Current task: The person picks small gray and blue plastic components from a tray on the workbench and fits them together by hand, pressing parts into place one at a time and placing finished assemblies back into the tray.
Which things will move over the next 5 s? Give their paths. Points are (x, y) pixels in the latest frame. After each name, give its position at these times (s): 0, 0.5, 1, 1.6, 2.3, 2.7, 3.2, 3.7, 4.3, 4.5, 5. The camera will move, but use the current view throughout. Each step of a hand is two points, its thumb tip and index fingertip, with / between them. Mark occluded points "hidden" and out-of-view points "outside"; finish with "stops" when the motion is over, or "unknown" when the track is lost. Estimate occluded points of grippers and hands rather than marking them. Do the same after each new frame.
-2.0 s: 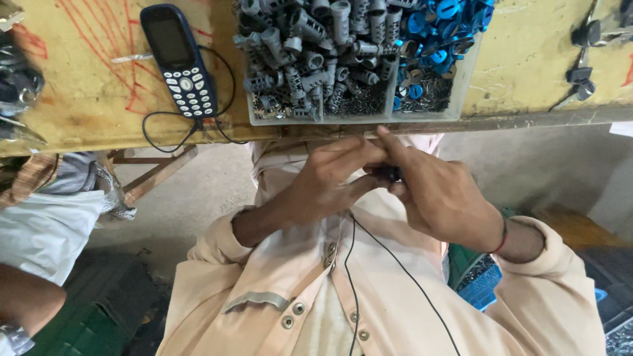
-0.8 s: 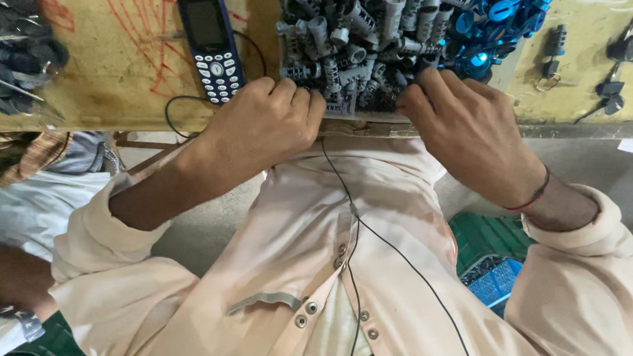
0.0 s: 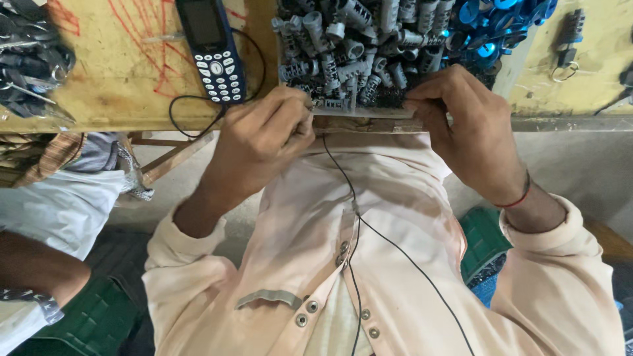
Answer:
gray slotted lock cylinder: hidden hidden hidden hidden hidden hidden hidden hidden hidden (407, 46) (410, 154)
tiny metal lock shutter: (309, 109) (347, 122) (399, 136) (386, 146) (405, 148) (406, 150) (406, 153) (391, 160) (399, 161) (405, 165) (395, 166)
left hand: (310, 124)/(302, 116) (349, 132)/(346, 123) (391, 138)/(394, 120) (382, 148)/(384, 138) (400, 151)/(402, 141) (397, 151)/(401, 145) (398, 152)/(403, 143) (385, 165)/(391, 153) (390, 165)/(394, 160) (395, 170)/(400, 162) (389, 160)/(392, 159)
right hand: (417, 103)/(421, 96) (407, 121)/(410, 119) (415, 128)/(402, 137) (439, 105)/(452, 99) (462, 139)/(471, 130) (413, 164)/(424, 149) (412, 166)/(419, 155) (399, 169)/(404, 158) (412, 71)/(428, 50) (406, 56)/(421, 33) (405, 164)/(412, 137)

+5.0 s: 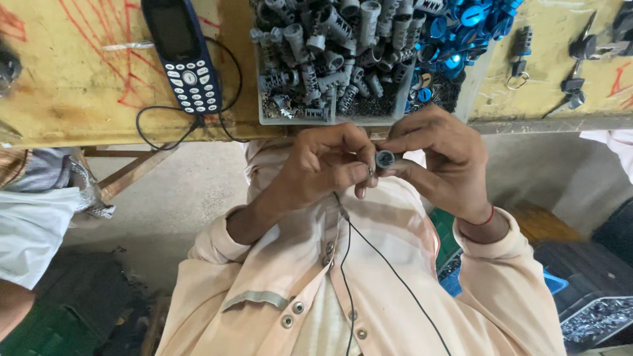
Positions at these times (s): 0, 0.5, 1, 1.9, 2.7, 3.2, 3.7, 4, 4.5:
gray lock cylinder with blue cap and ringed keys: (521, 56) (521, 56) (521, 56) (521, 56) (521, 56) (521, 56) (414, 141) (395, 127) hidden
gray slotted lock cylinder: (385, 159) (373, 151) (371, 160) (384, 161) (379, 181) (393, 159) (392, 153) (391, 153) hidden
round blue lock cap: hidden hidden hidden (390, 158) (386, 183) (399, 160) (399, 156) (398, 154) hidden
tiny metal lock shutter: (372, 171) (368, 150) hidden hidden hidden hidden hidden hidden hidden
left hand: (366, 166)/(369, 164) (367, 155)/(359, 153) (368, 169)/(368, 156) (370, 168)/(367, 168) (373, 186)/(392, 171) (389, 170)/(403, 148) (373, 163)/(393, 138) (392, 169)/(395, 144) (258, 116)/(262, 100)
right hand: (381, 169)/(387, 143) (397, 151)/(384, 144) (444, 80)/(449, 70) (403, 164)/(390, 149) (478, 118)/(491, 96) (528, 84)/(537, 84) (408, 148)/(433, 148) (385, 176)/(413, 134) (393, 131)/(394, 119)

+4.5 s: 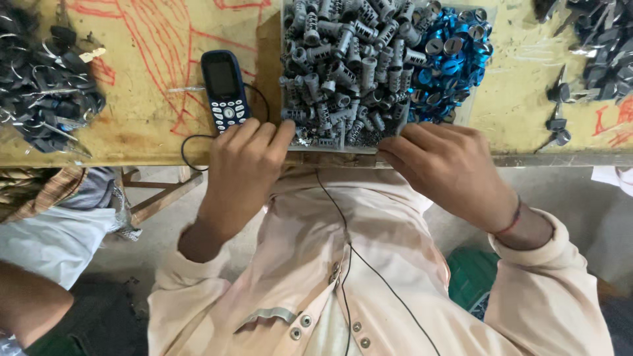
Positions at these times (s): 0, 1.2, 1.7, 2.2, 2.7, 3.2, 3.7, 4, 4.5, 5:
tiny metal lock shutter: hidden (386, 160) (386, 166) (386, 173) (373, 183) (390, 171) (389, 176) (383, 193) (385, 195) (388, 196)
left hand: (282, 148)/(286, 134) (376, 163)/(379, 153) (376, 169)/(384, 159) (376, 175)/(379, 163) (370, 187)/(372, 180) (382, 174)/(384, 169) (380, 178)/(384, 169) (376, 193)/(382, 187) (377, 197)/(378, 193) (380, 198)/(382, 193)
right hand: (400, 163)/(400, 153) (394, 162)/(394, 159) (398, 165)/(391, 166) (390, 173)/(399, 168) (438, 137)/(442, 132) (405, 168)/(413, 164) (395, 179)/(403, 173) (389, 197)/(394, 178) unknown

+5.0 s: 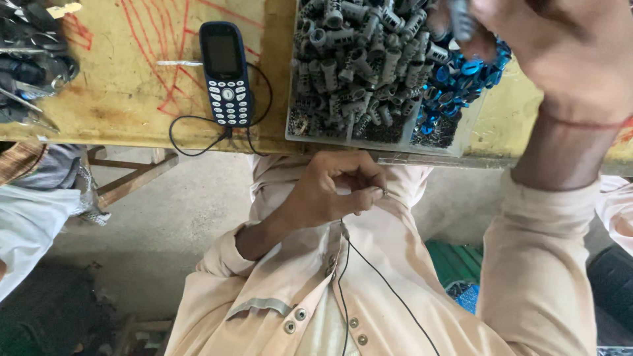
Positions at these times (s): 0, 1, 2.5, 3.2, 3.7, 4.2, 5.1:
gray slotted lock cylinder: hidden (398, 181) (399, 174) (385, 189) (396, 180) stops
round blue lock cap: hidden hidden (407, 175) (388, 191) (402, 182) stops
pair of black-headed keys on a ring: (553, 138) (553, 138) (553, 138) (553, 138) (539, 143) (525, 132) (410, 167)
left hand: (375, 193)/(377, 188) (388, 189)/(386, 169) (377, 190)/(381, 183) (382, 198)/(391, 179) (393, 188)/(404, 169) (391, 191)/(401, 173) (388, 199)/(393, 174)

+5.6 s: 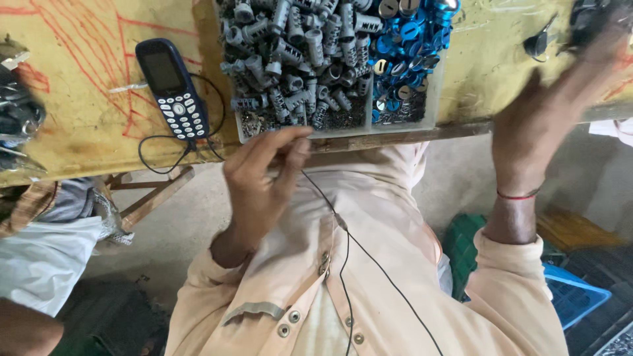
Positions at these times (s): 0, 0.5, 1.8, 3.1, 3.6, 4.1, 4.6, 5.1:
gray slotted lock cylinder: (443, 99) (530, 14) stops
round blue lock cap: (444, 106) (526, 30) stops
pair of black-headed keys on a ring: (448, 103) (521, 55) stops
tiny metal lock shutter: hidden hidden (367, 134) (365, 150) (370, 150) (364, 160) (370, 162) (375, 162)
left hand: (308, 145)/(307, 126) (254, 138)/(256, 135) (354, 138)/(360, 125) (355, 152)/(360, 138) (360, 152)/(366, 136) (359, 164)/(359, 153) (363, 169)/(364, 160) (370, 165)/(370, 157)
right hand: (505, 89)/(521, 53) (369, 128)/(362, 116) (377, 137)/(374, 134) (375, 149)/(371, 141) (373, 150)/(371, 140) (391, 140)/(399, 130) (424, 113)/(433, 109) (427, 128)/(430, 123)

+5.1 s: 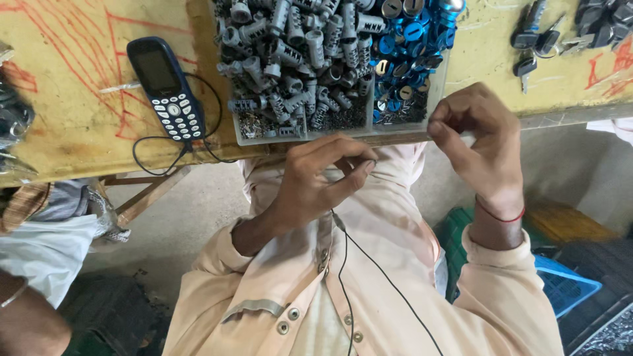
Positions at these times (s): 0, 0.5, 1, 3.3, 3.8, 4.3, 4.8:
gray slotted lock cylinder: hidden hidden hidden (406, 14) (374, 156) (359, 155) (361, 159)
tiny metal lock shutter: (374, 161) (374, 159) (379, 157) (363, 171) (365, 166) hidden hidden
left hand: (369, 165)/(370, 156) (362, 161)/(367, 151) (366, 160)/(371, 152) (355, 172)/(359, 162) (361, 171)/(358, 165) (357, 158)/(349, 154) (357, 162)/(349, 157)
right hand: (427, 127)/(430, 121) (382, 164)/(388, 160) (387, 159)/(385, 157) (396, 72)/(371, 47) (373, 168)/(377, 144) (382, 161)/(366, 149) (377, 161)/(370, 154)

